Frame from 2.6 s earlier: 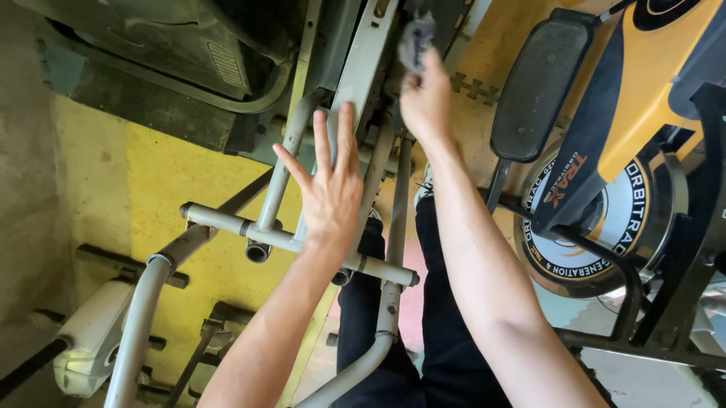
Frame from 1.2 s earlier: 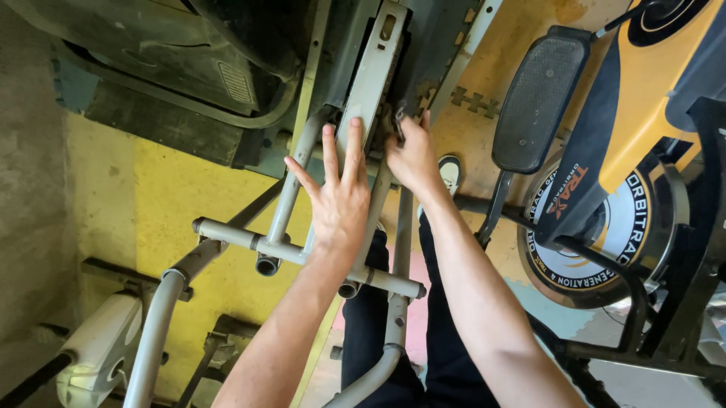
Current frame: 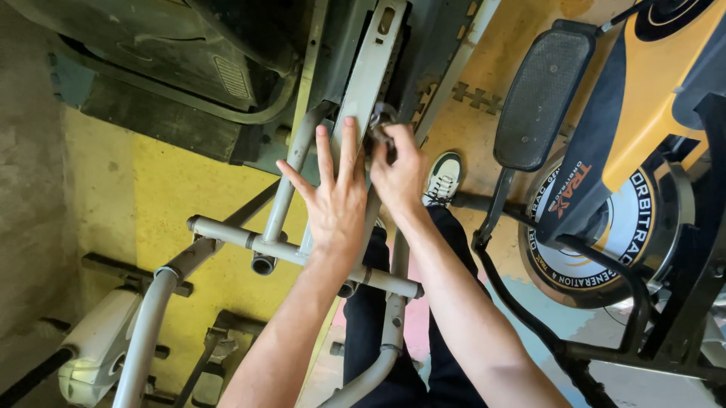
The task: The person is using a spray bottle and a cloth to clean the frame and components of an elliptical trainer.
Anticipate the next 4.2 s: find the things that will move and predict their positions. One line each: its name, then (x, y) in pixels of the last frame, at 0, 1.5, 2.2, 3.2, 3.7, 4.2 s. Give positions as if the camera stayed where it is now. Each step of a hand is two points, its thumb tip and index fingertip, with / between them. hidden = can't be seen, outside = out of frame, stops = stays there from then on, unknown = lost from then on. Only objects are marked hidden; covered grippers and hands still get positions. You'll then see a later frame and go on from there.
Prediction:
gray cleaning cloth: (381, 122) (410, 58) (410, 54) (438, 111) (398, 76) (400, 93)
left hand: (347, 185)/(355, 140) (337, 195)/(346, 155) (341, 189)/(351, 149) (359, 178)/(363, 128) (342, 187)/(349, 144) (343, 190)/(352, 145)
right hand: (383, 138)/(385, 127) (398, 89)/(403, 61) (407, 77)/(413, 63) (445, 122)/(446, 95) (395, 101)/(398, 71) (393, 114)/(395, 92)

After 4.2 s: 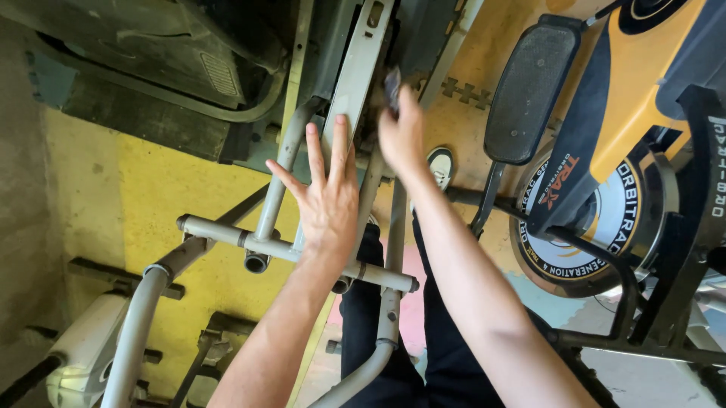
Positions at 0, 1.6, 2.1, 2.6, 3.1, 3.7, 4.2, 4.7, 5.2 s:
gray cleaning cloth: (392, 88) (484, 139) (504, 134) (526, 134) (553, 108) (468, 37) outside (371, 101) (382, 101)
green spray bottle: hidden hidden hidden outside (457, 108) (431, 84) (451, 85) (440, 80) (431, 75)
right hand: (385, 110)/(387, 88) (510, 150)/(521, 119) (519, 143)/(524, 124) (541, 145)/(550, 130) (556, 119)/(570, 97) (477, 34)/(476, 29) outside (371, 121)/(364, 121) outside

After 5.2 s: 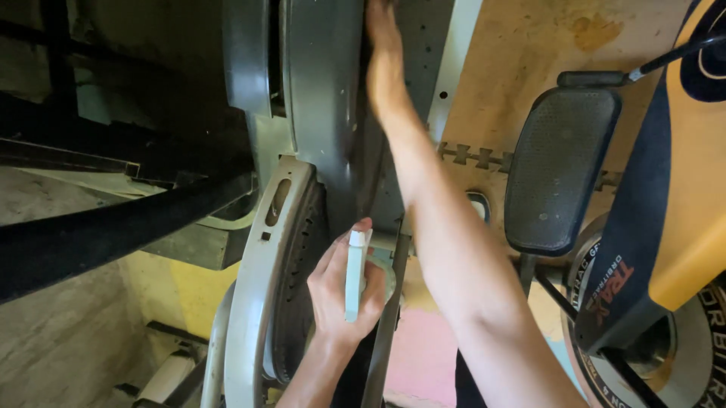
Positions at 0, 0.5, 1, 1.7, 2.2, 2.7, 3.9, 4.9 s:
gray cleaning cloth: (372, 193) (379, 205) (400, 247) (390, 255) (414, 158) (365, 17) (378, 49) outside
green spray bottle: (365, 278) (366, 242) (381, 206) (383, 207) (364, 195) (352, 173) (354, 187) (369, 172)
left hand: (364, 263)/(362, 224) (362, 228)/(358, 179) (374, 188)/(360, 142) (389, 202)/(373, 133) (367, 177)/(367, 132) (358, 138)/(357, 95) (368, 140)/(369, 129) (383, 154)/(367, 130)
right hand: (379, 14)/outside (396, 202)/(384, 194) (438, 199)/(403, 193) (428, 205)/(393, 193) (422, 158)/(418, 138) (371, 44)/(357, 61) (375, 68)/(366, 64) (378, 15)/(371, 10)

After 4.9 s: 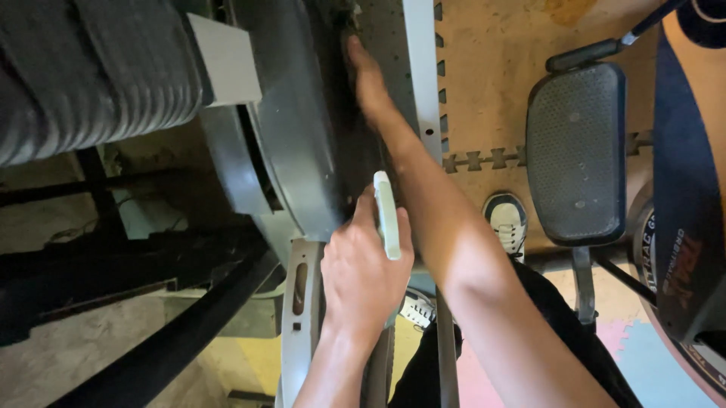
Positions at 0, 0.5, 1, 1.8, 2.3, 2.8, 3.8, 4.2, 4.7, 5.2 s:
gray cleaning cloth: (348, 23) (386, 170) hidden hidden hidden (362, 161) (375, 190) (388, 234) (387, 195) (386, 236)
green spray bottle: (389, 232) (397, 235) (396, 226) (395, 214) (391, 245) (438, 393) (438, 407) (439, 397) (438, 391) (443, 401)
left hand: (399, 212)/(376, 188) (406, 213)/(387, 192) (403, 204)/(386, 185) (398, 198)/(381, 179) (404, 193)/(384, 178) (439, 348)/(431, 320) (429, 363)/(413, 338) (427, 356)/(416, 331) (426, 350)/(413, 330) (434, 361)/(418, 337)
right hand: (355, 49)/(348, 43) (381, 205)/(375, 202) (367, 41)/(360, 33) (367, 53)/(355, 43) (372, 220)/(374, 197) (372, 192)/(360, 172) (388, 167)/(375, 188) (394, 226)/(396, 234) (389, 209)/(393, 190) (394, 237)/(386, 224)

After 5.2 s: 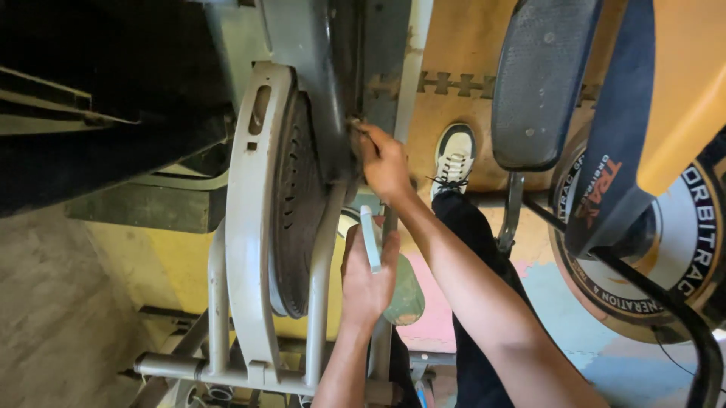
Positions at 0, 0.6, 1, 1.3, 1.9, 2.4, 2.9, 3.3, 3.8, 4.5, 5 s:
gray cleaning cloth: (355, 136) (357, 180) (351, 164) (358, 156) (337, 171) (379, 172) (349, 177) (359, 173) (369, 169) (355, 118) (359, 67)
green spray bottle: (392, 274) (388, 299) (383, 288) (384, 283) (381, 293) (388, 296) (385, 311) (390, 315) (390, 300) (393, 281) (392, 272)
left hand: (390, 234)/(376, 220) (376, 265)/(383, 248) (381, 243)/(380, 241) (379, 243)/(380, 236) (370, 249)/(369, 241) (377, 247)/(374, 242) (376, 274)/(366, 261) (386, 283)/(372, 264) (390, 269)/(367, 245) (392, 256)/(373, 237) (392, 248)/(373, 229)
right hand: (362, 137)/(356, 125) (363, 176)/(366, 167) (357, 176)/(354, 162) (362, 174)/(358, 153) (350, 185)/(327, 180) (385, 184)/(381, 177) (358, 187)/(352, 170) (340, 214)/(330, 200) (384, 174)/(384, 156) (357, 143)/(353, 130) (361, 81)/(358, 59)

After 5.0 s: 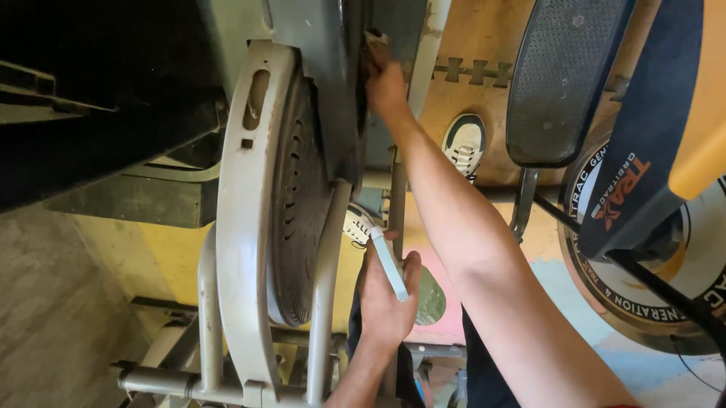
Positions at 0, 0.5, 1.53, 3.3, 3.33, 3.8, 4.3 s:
gray cleaning cloth: (373, 51) (366, 113) (374, 101) hidden hidden outside hidden
green spray bottle: (413, 283) (411, 275) (399, 205) (389, 60) (390, 56) (396, 30) (390, 1)
left hand: (414, 257)/(391, 234) (411, 248)/(391, 227) (409, 162)/(394, 143) (412, 1)/outside outside outside outside
right hand: (375, 67)/(372, 42) (378, 139)/(362, 111) (367, 109)/(368, 111) outside outside (422, 15)/outside outside

